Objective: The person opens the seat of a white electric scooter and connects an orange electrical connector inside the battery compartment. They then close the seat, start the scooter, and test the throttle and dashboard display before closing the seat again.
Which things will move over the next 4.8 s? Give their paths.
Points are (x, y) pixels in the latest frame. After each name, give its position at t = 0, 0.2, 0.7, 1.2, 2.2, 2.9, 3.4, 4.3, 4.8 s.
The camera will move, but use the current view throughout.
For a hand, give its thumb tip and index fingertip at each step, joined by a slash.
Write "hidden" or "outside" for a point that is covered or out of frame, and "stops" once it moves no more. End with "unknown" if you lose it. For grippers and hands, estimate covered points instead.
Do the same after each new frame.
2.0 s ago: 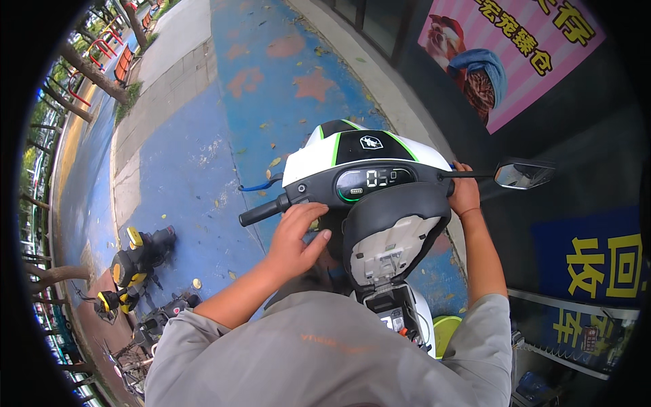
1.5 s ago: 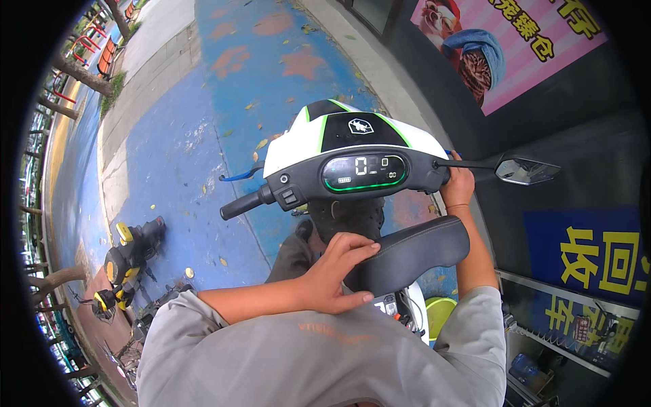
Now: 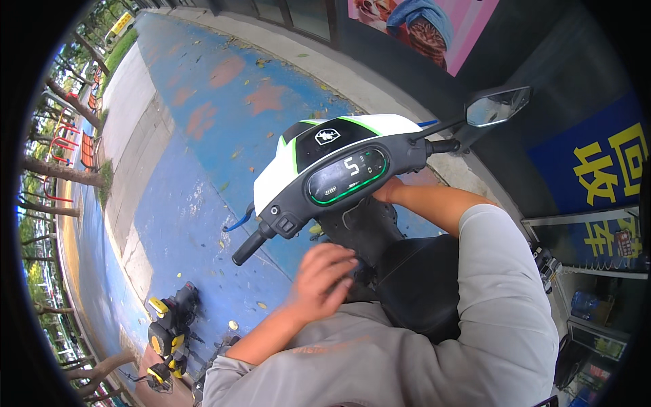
black scooter seat: (419, 285) (419, 285) (419, 285) (419, 285) (419, 285) (419, 285) (419, 285) (419, 285) (438, 293)
left hand: (346, 285)/(351, 265) (274, 247)/(248, 213) (271, 252)/(251, 212) (266, 253)/(250, 213) (266, 253)/(250, 213) (265, 252)/(249, 213) (265, 253)/(249, 212) (265, 245)/(250, 209) (267, 238)/(251, 204)
right hand: (369, 189)/(365, 178) (349, 179)/(346, 167) (338, 177)/(337, 166) (339, 178)/(338, 168) (337, 180)/(337, 170) (336, 181)/(336, 171) (335, 180)/(335, 170) (403, 230)/(409, 221) (439, 290)/(452, 285)

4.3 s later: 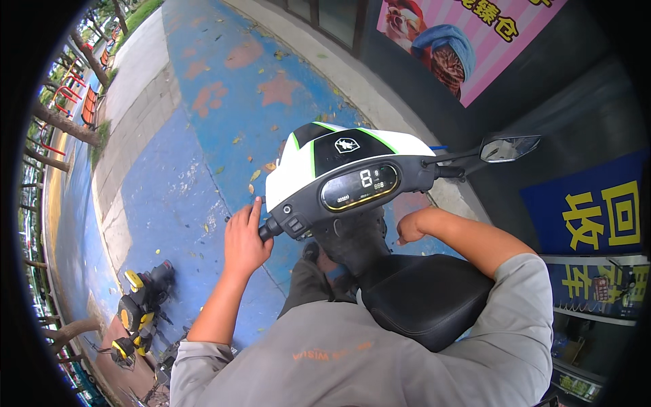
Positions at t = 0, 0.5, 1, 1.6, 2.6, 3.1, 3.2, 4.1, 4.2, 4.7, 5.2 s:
black scooter seat: (427, 298) (426, 307) (424, 301) (424, 303) (428, 328) (421, 328) stops
left hand: (264, 237)/(258, 198) (267, 230)/(258, 194) (265, 228)/(257, 193) (265, 228)/(256, 193) (261, 222)/(252, 189) (267, 222)/(258, 187) (260, 225)/(249, 191) (306, 319)/(305, 309) (329, 332)/(328, 323) (404, 373)/(403, 368) (462, 401)/(462, 398)
right hand: (397, 247)/(404, 239) (432, 307)/(443, 305) (425, 291)/(438, 290) (427, 295)/(440, 293) (495, 353)/(495, 343) (463, 371)/(454, 364) (459, 364)/(450, 359) (329, 401)/(328, 401) outside outside outside

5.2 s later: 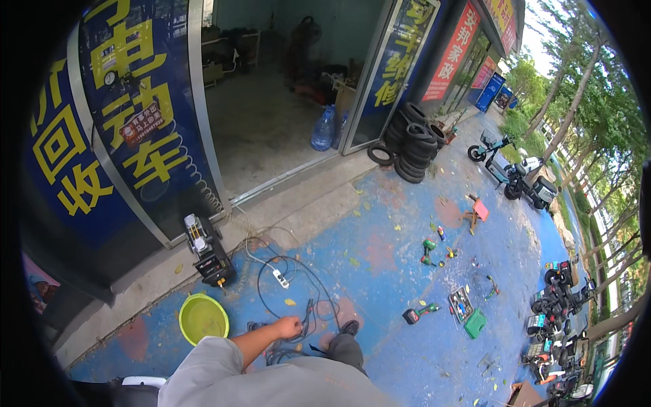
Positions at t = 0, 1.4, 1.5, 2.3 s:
left hand: (300, 329)/(297, 327) (295, 154)/(290, 157) (293, 157)/(287, 161) (289, 108)/(287, 110)
right hand: (384, 376)/(383, 378) (364, 181)/(365, 183) (363, 179)/(365, 181) (351, 105)/(358, 109)

